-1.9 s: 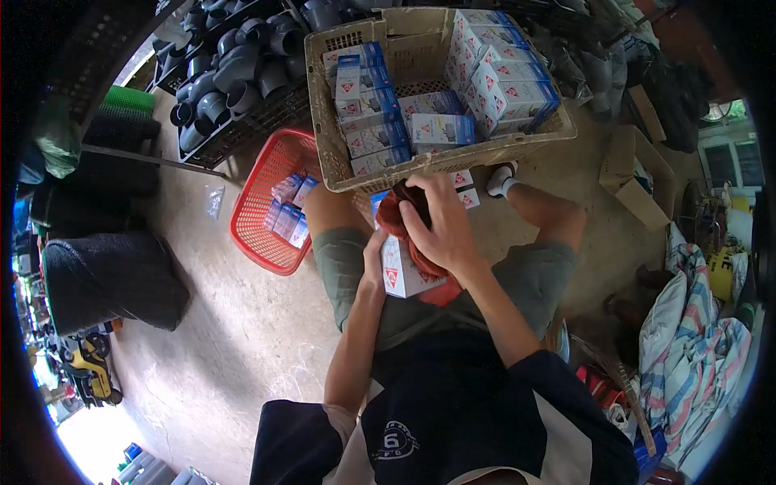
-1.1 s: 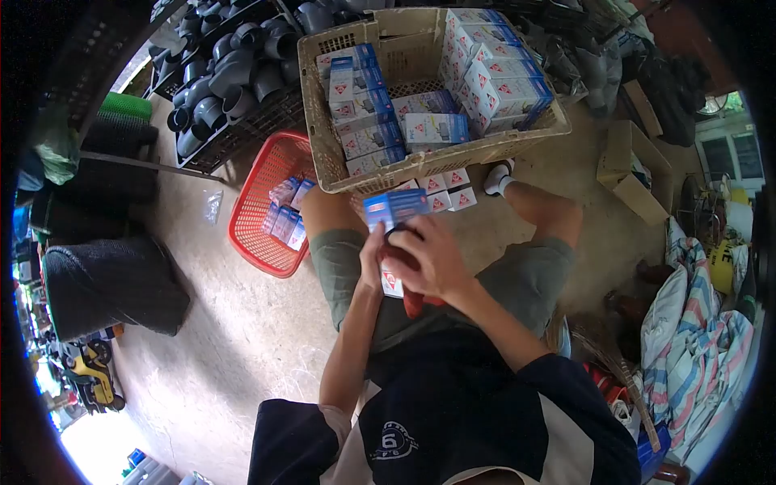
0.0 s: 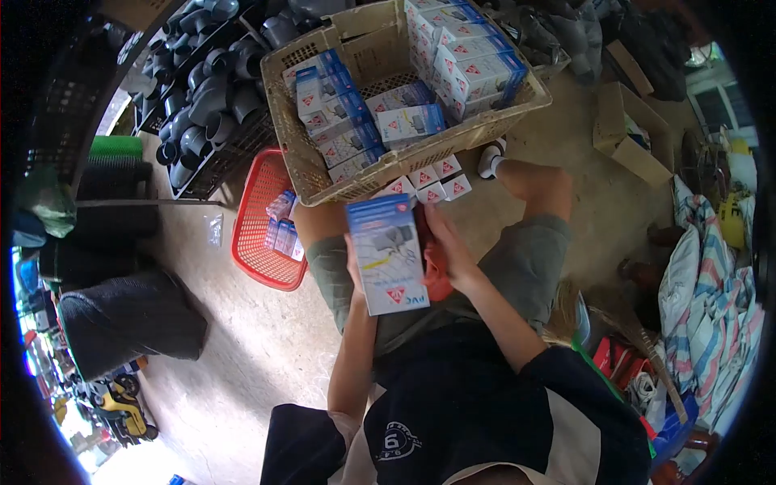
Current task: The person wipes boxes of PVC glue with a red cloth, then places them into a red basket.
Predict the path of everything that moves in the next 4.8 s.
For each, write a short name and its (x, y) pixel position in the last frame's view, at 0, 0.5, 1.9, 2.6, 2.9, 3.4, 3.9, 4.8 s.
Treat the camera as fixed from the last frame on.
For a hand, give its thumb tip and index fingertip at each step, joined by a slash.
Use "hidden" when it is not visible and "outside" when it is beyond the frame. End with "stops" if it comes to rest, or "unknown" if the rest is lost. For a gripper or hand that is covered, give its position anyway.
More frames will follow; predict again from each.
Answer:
blue and white PVC glue box: (387, 255) (402, 240) (367, 253) (391, 257) (393, 261) (378, 253) (362, 244) (413, 254)
red cloth: (432, 252) (402, 271) (399, 275) (400, 211) (391, 220) (352, 277) (377, 277) (442, 262)
left hand: (356, 237)/(381, 214) (380, 229)/(408, 219) (356, 245)/(387, 232) (351, 247)/(377, 222) (350, 232)/(380, 213) unknown
right hand: (436, 205)/(420, 216) (399, 265)/(407, 248) (390, 271)/(406, 243) (405, 184)/(420, 168) (387, 198)/(403, 181) (337, 267)/(343, 246) (368, 268)/(374, 250) (436, 247)/(446, 229)

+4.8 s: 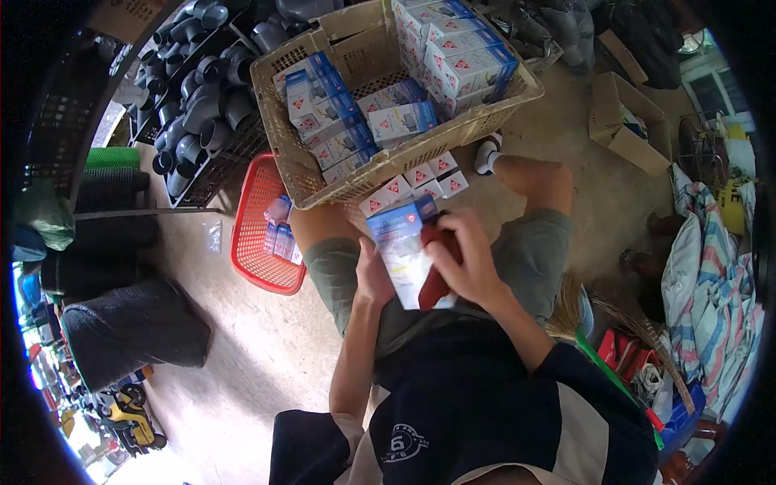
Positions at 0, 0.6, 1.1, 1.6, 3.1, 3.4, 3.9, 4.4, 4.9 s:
blue and white PVC glue box: (409, 253) (392, 249) (389, 244) (391, 243) (441, 248) (429, 235) (413, 225) (405, 229) (416, 204)
red cloth: (438, 261) (406, 288) (418, 270) (421, 260) (485, 196) (493, 175) (477, 213) (473, 224) (470, 223)
left hand: (362, 234)/(407, 220) (361, 231)/(390, 214) (354, 230)/(392, 217) (366, 237)/(397, 223) (433, 242)/(410, 218) (410, 223)/(423, 233) (396, 217)/(409, 220) (403, 229)/(398, 225) (411, 219)/(407, 200)
right hand: (431, 246)/(440, 227) (395, 271)/(402, 253) (407, 274)/(423, 251) (403, 249)/(427, 225) (490, 170)/(490, 183) (501, 152)/(501, 165) (473, 184)/(480, 191) (462, 197)/(471, 199) (461, 200)/(472, 201)

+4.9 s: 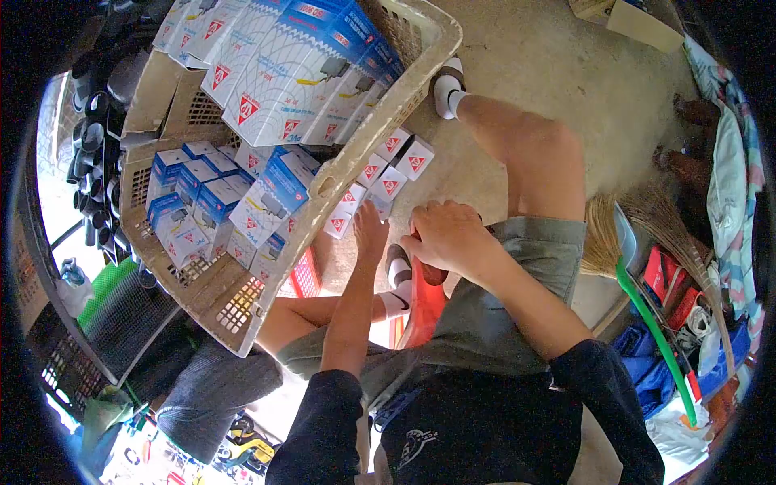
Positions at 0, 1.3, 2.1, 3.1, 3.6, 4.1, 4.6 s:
red cloth: (429, 267) (427, 265) (433, 278) (454, 260) (451, 260) (438, 275) (426, 278)
left hand: (384, 219)/(369, 202) (350, 218)/(366, 204) (425, 208)/(408, 192) (419, 170)/(424, 140) (419, 167)/(410, 138) (418, 175)/(418, 150) (351, 347)/(352, 314)
right hand: (407, 240)/(425, 226) (405, 241)/(419, 228) (409, 247)/(421, 221) (404, 246)/(426, 239) (400, 246)/(422, 237) (402, 248)/(423, 232) (400, 257)/(418, 244)

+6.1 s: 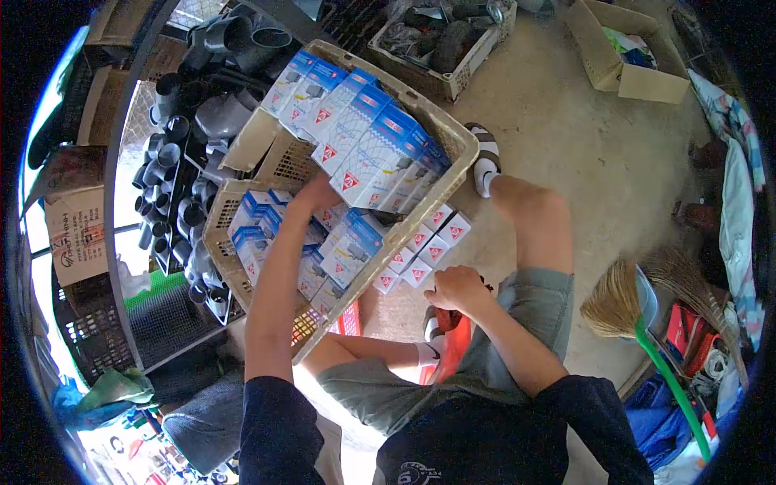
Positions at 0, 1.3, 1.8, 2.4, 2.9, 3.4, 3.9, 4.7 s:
red cloth: (449, 315) (448, 315) (449, 316) (448, 317) (455, 326) (334, 460) (312, 455) (380, 427)
blue and white PVC glue box: (331, 213) (326, 213) (309, 206) (195, 353) (308, 459) (304, 464) (296, 460) (298, 455)
left hand: (353, 195)/(351, 173) (344, 205)/(339, 168) (329, 200)/(328, 167) (231, 356)/(189, 300) (308, 457)/(311, 420) (355, 439)/(300, 434) (356, 438)/(304, 425) (343, 430)/(300, 426)
right hand: (429, 295)/(445, 287) (428, 295)/(445, 285) (427, 297)/(446, 287) (423, 308)/(444, 294) (431, 314)/(441, 312) (326, 458)/(329, 446) (296, 442)/(295, 436) (366, 415)/(371, 410)

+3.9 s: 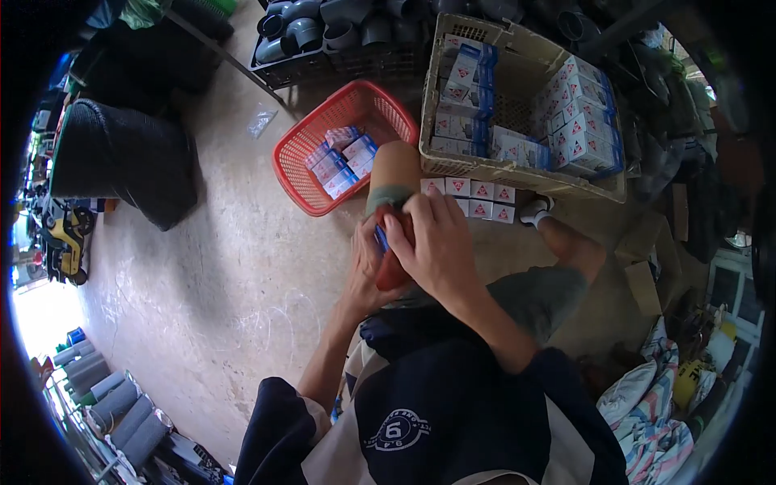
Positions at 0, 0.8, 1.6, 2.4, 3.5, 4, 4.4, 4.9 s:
red cloth: (393, 251) (467, 277) (441, 301) (447, 303) (452, 305) (467, 297) (480, 290) (409, 268)
blue and white PVC glue box: (386, 239) (393, 232) (385, 238) (392, 241) (406, 246) (394, 250) (407, 254) (397, 242)
left hand: (414, 273)/(386, 212) (419, 254)/(362, 210) (416, 267)/(361, 222) (397, 280)/(378, 247) (402, 274)/(384, 228) (399, 270)/(399, 256) (412, 285)/(407, 247) (412, 273)/(378, 216)
right hand: (393, 218)/(413, 210) (477, 255)/(473, 255) (435, 285)/(429, 245) (440, 284)/(429, 253) (445, 295)/(440, 258) (423, 308)/(423, 265) (471, 272)/(469, 244) (402, 233)/(418, 226)

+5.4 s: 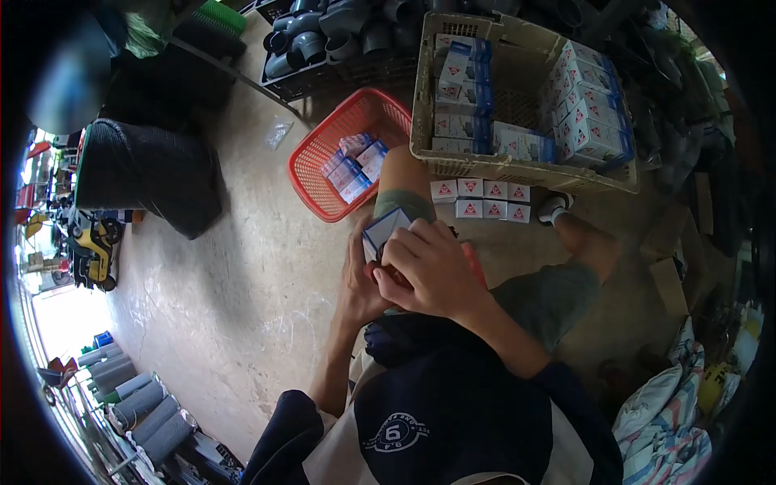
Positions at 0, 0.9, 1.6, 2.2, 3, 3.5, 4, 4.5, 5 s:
red cloth: (390, 274) (446, 301) (486, 296) (462, 320) (480, 358) (527, 326) (550, 321) (523, 293) (482, 370)
blue and white PVC glue box: (388, 239) (440, 319) (456, 321) (414, 223) (440, 219) (430, 243) (486, 319) (452, 312) (430, 259)
left hand: (405, 273)/(365, 218) (387, 251)/(420, 213) (423, 242)/(462, 237) (359, 188)/(414, 148) (364, 182)/(438, 149) (367, 201)/(436, 165) (481, 254)/(481, 211) (404, 223)/(436, 205) (386, 210)/(434, 196)
right hand: (378, 269)/(387, 254) (416, 260)/(432, 244) (460, 267)/(486, 246) (446, 311)/(472, 282) (464, 358)/(485, 325) (522, 305)/(530, 291) (538, 285)/(563, 268) (501, 250)/(519, 230) (442, 345)/(461, 320)

